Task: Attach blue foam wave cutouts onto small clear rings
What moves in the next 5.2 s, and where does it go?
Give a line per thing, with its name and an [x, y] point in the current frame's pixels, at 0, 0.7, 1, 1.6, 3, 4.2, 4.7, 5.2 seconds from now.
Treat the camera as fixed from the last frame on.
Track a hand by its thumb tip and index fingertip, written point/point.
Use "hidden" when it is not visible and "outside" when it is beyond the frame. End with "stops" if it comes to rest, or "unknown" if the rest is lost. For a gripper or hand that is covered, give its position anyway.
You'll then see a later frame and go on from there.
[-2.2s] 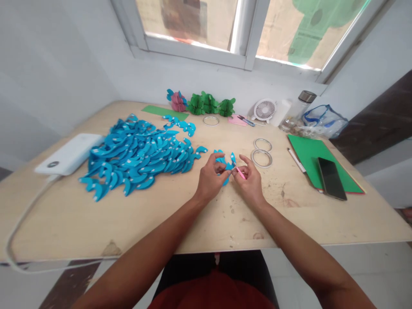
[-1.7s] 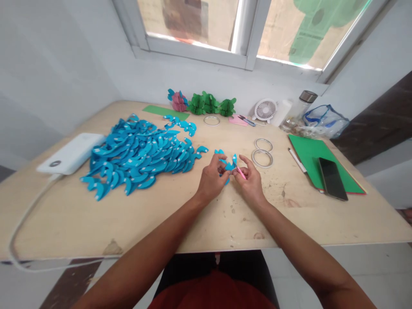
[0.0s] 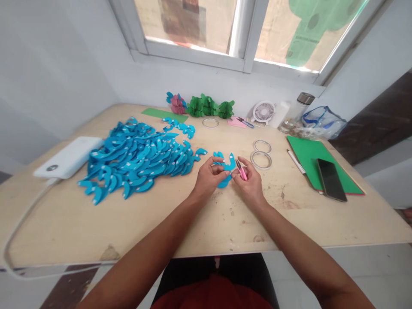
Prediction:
pink thread snips: [242, 171] [243, 170] [243, 170] [241, 171] [244, 169] [247, 167] [250, 167] [253, 166]
left hand: [231, 173]/[224, 165] [232, 172]/[228, 163] [229, 167]/[226, 161] [228, 169]/[224, 163] [225, 167]/[219, 162] [227, 170]/[223, 165] stops
right hand: [233, 175]/[237, 158] [234, 174]/[239, 158] [235, 174]/[239, 158] [233, 176]/[236, 159] [237, 169]/[240, 159] [239, 167]/[239, 159] unknown

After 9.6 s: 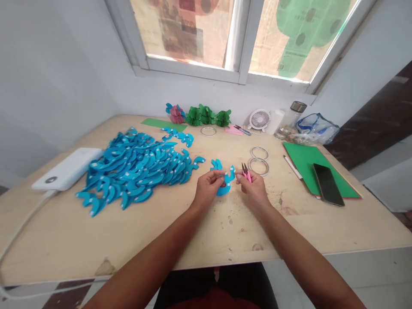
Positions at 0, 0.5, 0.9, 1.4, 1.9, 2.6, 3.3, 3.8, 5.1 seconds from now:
pink thread snips: [247, 173] [244, 177] [242, 179] [241, 180] [241, 180] [248, 173] [250, 172] [253, 170] [240, 179]
chain of blue wave cutouts: [227, 180] [228, 184] [229, 186] [229, 188] [229, 189] [228, 182] [233, 181] [236, 180] [230, 174]
left hand: [226, 180]/[226, 176] [228, 180]/[230, 178] [229, 182]/[232, 179] [229, 183]/[234, 182] [231, 183]/[234, 183] [227, 180]/[225, 169] [232, 180]/[229, 173] [232, 185]/[232, 184] [232, 180]/[228, 179]
right hand: [237, 175]/[236, 174] [236, 178]/[233, 176] [235, 179]/[233, 171] [235, 180]/[232, 171] [232, 182]/[232, 171] [240, 175]/[242, 165] [240, 173]/[245, 163] [244, 171]/[249, 162] [233, 181]/[232, 169]

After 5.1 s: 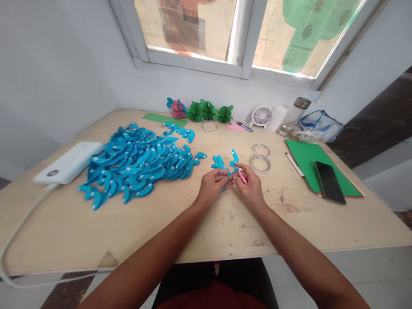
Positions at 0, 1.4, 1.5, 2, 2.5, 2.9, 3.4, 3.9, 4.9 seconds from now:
chain of blue wave cutouts: [232, 170] [230, 171] [230, 171] [225, 171] [233, 170] [229, 172] [228, 174] [227, 178] [227, 178]
left hand: [234, 177]/[230, 176] [230, 176]/[228, 176] [229, 176]/[227, 176] [223, 173]/[223, 172] [233, 175]/[229, 175] [229, 172]/[226, 170] stops
right hand: [234, 177]/[233, 166] [233, 177]/[233, 166] [233, 177]/[233, 165] [237, 175]/[237, 164] [240, 172]/[244, 160] [235, 176]/[239, 161] [235, 176]/[239, 162] [233, 179]/[237, 163] [232, 177]/[235, 165]

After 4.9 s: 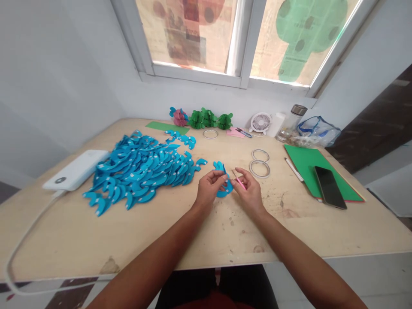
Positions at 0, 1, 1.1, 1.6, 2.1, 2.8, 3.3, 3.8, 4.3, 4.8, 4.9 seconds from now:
pink thread snips: [239, 181] [245, 178] [244, 178] [244, 177] [247, 175] [251, 179] [246, 179] [245, 178] [243, 179] stops
chain of blue wave cutouts: [227, 184] [232, 185] [232, 185] [229, 184] [225, 184] [225, 184] [226, 187] [227, 189] stops
left hand: [229, 176]/[226, 175] [236, 183]/[234, 181] [236, 183]/[234, 181] [230, 181]/[229, 176] [230, 180]/[228, 180] [230, 179]/[227, 179] [233, 181]/[229, 182] [234, 183]/[230, 180] [236, 184]/[233, 183] stops
right hand: [232, 182]/[235, 170] [236, 179]/[240, 167] [235, 180]/[240, 167] [237, 179]/[240, 167] [239, 175]/[240, 166] [248, 172]/[244, 178] [237, 181]/[237, 186] [235, 178]/[234, 184] [233, 182]/[235, 185] stops

